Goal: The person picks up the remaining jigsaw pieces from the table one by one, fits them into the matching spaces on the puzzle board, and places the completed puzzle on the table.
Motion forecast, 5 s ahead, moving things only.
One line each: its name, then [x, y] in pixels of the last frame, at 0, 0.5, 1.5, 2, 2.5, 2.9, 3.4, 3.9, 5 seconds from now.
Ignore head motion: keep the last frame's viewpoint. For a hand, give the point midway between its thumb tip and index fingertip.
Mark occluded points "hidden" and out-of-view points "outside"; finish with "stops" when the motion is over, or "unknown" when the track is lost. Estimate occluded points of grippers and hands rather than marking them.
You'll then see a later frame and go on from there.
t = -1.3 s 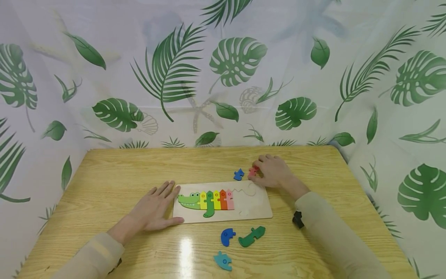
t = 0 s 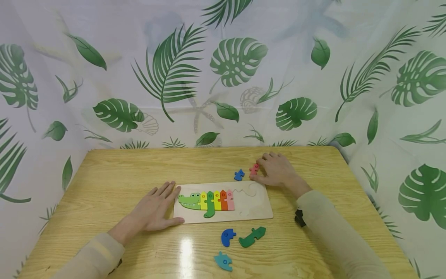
coral pink puzzle piece: [254, 170] [255, 171] [255, 170] [257, 169] [258, 172] [258, 175] [255, 178] [254, 180] [246, 187]
right hand: [258, 166] [259, 167] [260, 166] [261, 166] [262, 169] [261, 172] [259, 174] [258, 176] [251, 182]

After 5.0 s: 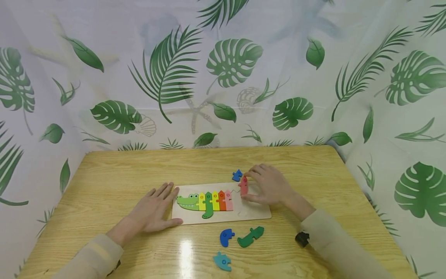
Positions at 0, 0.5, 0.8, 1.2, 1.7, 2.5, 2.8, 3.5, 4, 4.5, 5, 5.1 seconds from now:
coral pink puzzle piece: [244, 187] [241, 191] [239, 194] [237, 197] [236, 199] stops
right hand: [249, 182] [246, 187] [244, 190] [242, 192] stops

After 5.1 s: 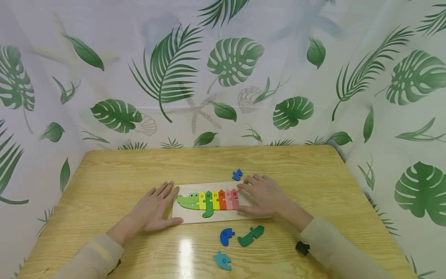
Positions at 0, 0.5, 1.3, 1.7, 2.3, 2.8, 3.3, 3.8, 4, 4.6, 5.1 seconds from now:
right hand: [243, 193] [246, 193] [251, 203] [253, 210] [253, 224] [255, 226] [256, 228] stops

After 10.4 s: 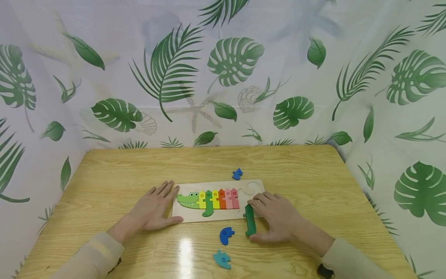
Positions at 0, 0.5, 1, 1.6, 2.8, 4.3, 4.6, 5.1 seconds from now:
dark green crocodile leg puzzle piece: [250, 220] [250, 212] [249, 205] [246, 202] [244, 202] stops
right hand: [252, 212] [252, 205] [252, 199] [249, 195] [247, 195] stops

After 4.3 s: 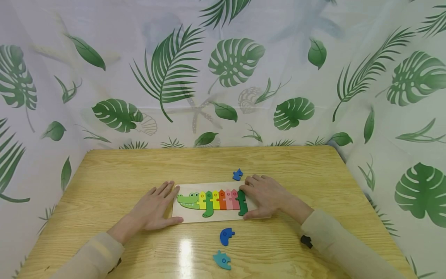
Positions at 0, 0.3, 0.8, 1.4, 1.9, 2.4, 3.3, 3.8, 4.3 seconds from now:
right hand: [246, 198] [246, 197] [246, 197] [246, 197] [246, 197] [247, 197] [246, 185] [246, 177] [245, 172]

